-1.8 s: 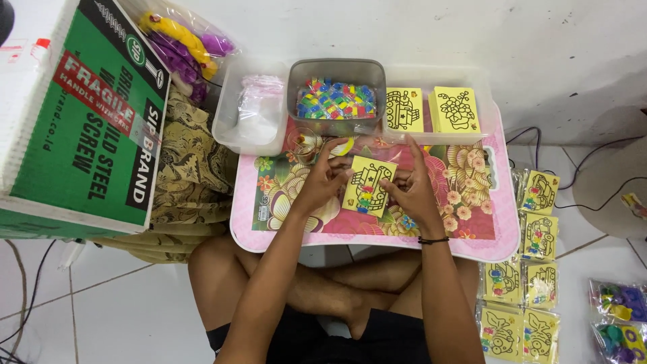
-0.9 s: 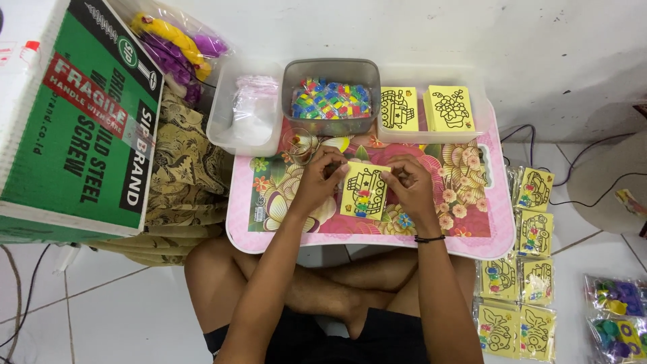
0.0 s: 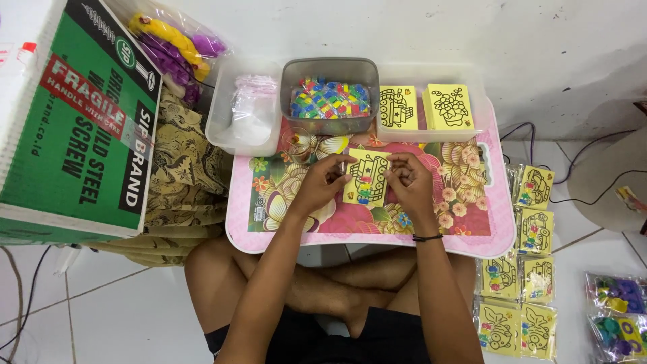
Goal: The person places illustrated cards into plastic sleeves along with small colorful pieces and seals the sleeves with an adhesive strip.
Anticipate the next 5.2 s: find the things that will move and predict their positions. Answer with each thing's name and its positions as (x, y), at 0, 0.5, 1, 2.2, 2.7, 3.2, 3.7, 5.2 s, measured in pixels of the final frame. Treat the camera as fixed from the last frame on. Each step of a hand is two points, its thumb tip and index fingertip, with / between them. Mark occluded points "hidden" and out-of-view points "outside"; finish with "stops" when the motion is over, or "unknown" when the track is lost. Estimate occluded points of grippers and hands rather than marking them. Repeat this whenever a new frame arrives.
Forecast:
sleeved yellow ship card with colorful pieces: (367, 177) (367, 173) (366, 173) (601, 207) (587, 307) (551, 326) (551, 321) (563, 317)
left hand: (349, 178)/(354, 163) (352, 178)/(355, 157) (353, 178)/(352, 156) (339, 167)/(343, 156) (344, 172)/(346, 162) (347, 174)/(350, 170) (343, 172)/(349, 169) (344, 180)/(351, 170)
right hand: (385, 169)/(388, 159) (387, 167)/(388, 159) (382, 171)/(384, 157) (595, 215)/(603, 200) (575, 315)/(590, 301) (548, 332)/(551, 326) (546, 330)/(556, 321) unknown

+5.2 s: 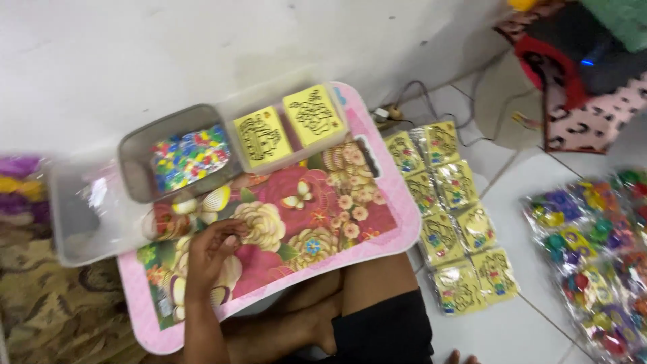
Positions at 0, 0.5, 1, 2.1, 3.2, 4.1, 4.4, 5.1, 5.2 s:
clear plastic sleeve: hidden hidden hidden (85, 193) (82, 202) (242, 225) (242, 228) (250, 220) (250, 221)
left hand: (234, 239)/(240, 223) (232, 234)/(233, 213) (227, 233)/(231, 213) (229, 229)/(232, 213) (206, 224)/(226, 224) (220, 220)/(227, 218) (232, 229)/(235, 227) (231, 230)/(235, 235) (231, 230)/(234, 236)

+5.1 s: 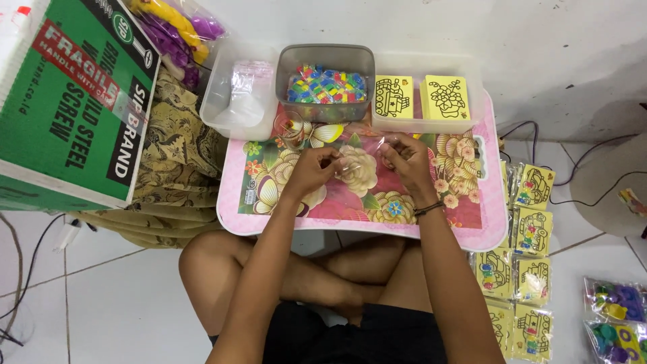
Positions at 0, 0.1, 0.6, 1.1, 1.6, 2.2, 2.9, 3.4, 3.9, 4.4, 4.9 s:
clear plastic sleeve: (361, 160) (361, 161) (364, 155) (363, 147) (363, 148) (366, 148) (361, 154) (363, 154) (362, 149) (354, 162) (354, 165)
yellow flower card: (447, 98) (447, 98) (447, 98) (447, 98) (447, 98) (447, 98) (447, 98) (443, 96) (450, 81) (426, 128) (409, 135)
left hand: (342, 161)/(341, 167) (343, 161)/(340, 167) (344, 157)/(343, 166) (348, 154)/(348, 158) (348, 149)/(344, 157) (345, 150)/(344, 155) (349, 151)/(349, 157) (349, 150)/(349, 156) (347, 150)/(347, 154) (341, 152)/(342, 161) (339, 157)/(339, 164)
right hand: (381, 144)/(378, 143) (382, 144)/(379, 140) (383, 139)/(381, 141) (387, 130)/(381, 143) (387, 132)/(384, 148) (400, 127)/(397, 123) (440, 107)/(437, 77) (444, 92)/(442, 70) (460, 67)/(460, 58) (453, 122)/(466, 114) (427, 145)/(443, 134)

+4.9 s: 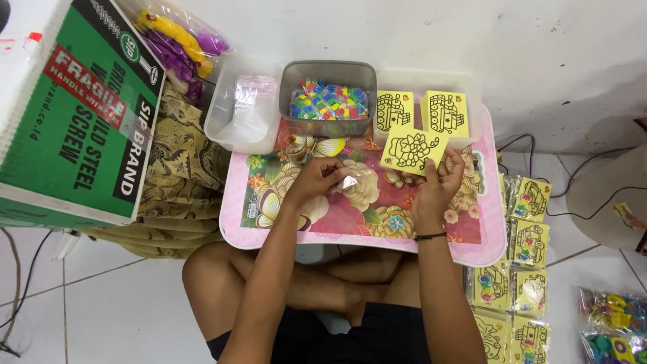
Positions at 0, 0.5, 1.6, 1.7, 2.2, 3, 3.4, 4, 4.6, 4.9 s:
yellow flower card: (413, 151) (402, 156) (387, 171) (387, 171) (377, 174) (369, 180) (370, 173) (371, 169) (364, 173) (362, 174)
left hand: (345, 172)/(346, 178) (349, 176)/(348, 179) (349, 176)/(350, 182) (349, 176)/(351, 182) (350, 174)/(351, 180) (350, 170)/(353, 175) (344, 159)/(354, 165) (350, 173)/(351, 159) stops
right hand: (432, 161)/(448, 150) (424, 160)/(439, 147) (408, 164)/(413, 151) (405, 164)/(410, 151) (398, 167)/(399, 156) (383, 178)/(388, 164) (398, 167)/(398, 165) (403, 165)/(401, 163) (385, 178)/(387, 162) (383, 179)/(385, 162)

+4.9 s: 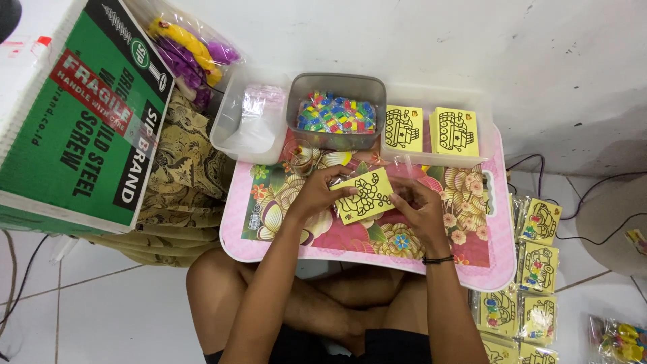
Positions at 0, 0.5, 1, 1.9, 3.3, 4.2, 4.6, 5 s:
clear plastic sleeve: (366, 193) (368, 189) (370, 188) (374, 186) (364, 189) (361, 186) stops
yellow flower card: (364, 194) (367, 189) (368, 188) (372, 186) (361, 189) (358, 186) stops
left hand: (355, 194)/(356, 177) (349, 181)/(353, 170) (346, 177)/(347, 179) (348, 188)/(351, 187) (345, 183)/(352, 174) (342, 180)/(347, 172) stops
right hand: (386, 199)/(388, 181) (395, 193)/(397, 181) (400, 190)/(399, 181) (402, 186)/(406, 171) (389, 193)/(387, 188) (370, 113)/(364, 107) (347, 122)/(333, 107) (346, 116)/(342, 110)

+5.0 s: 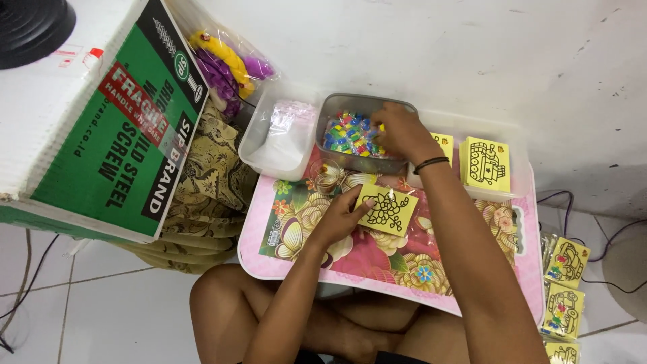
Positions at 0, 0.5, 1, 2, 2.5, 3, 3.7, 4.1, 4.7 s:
clear plastic sleeve: (389, 210) (388, 212) (387, 208) (388, 207) (390, 215) (388, 224) (391, 228) stops
yellow flower card: (386, 210) (385, 212) (383, 208) (385, 207) (386, 215) (383, 223) (387, 227) stops
small packet of colorful pieces: (380, 128) (478, 197) (447, 220) (425, 209) (413, 213) (394, 215) (388, 215) stops
left hand: (371, 203)/(376, 203) (367, 205)/(372, 196) (365, 200)/(367, 186) (369, 204)/(373, 188) (372, 216)/(377, 201) (375, 219)/(381, 209) (375, 217)/(378, 217) (374, 216)/(376, 221) (375, 214)/(376, 224)
right hand: (379, 140)/(376, 134) (453, 203)/(472, 182) (442, 222)/(447, 207) (428, 211)/(434, 207) (416, 213)/(428, 195) (399, 220)/(405, 208) (402, 220)/(403, 213) stops

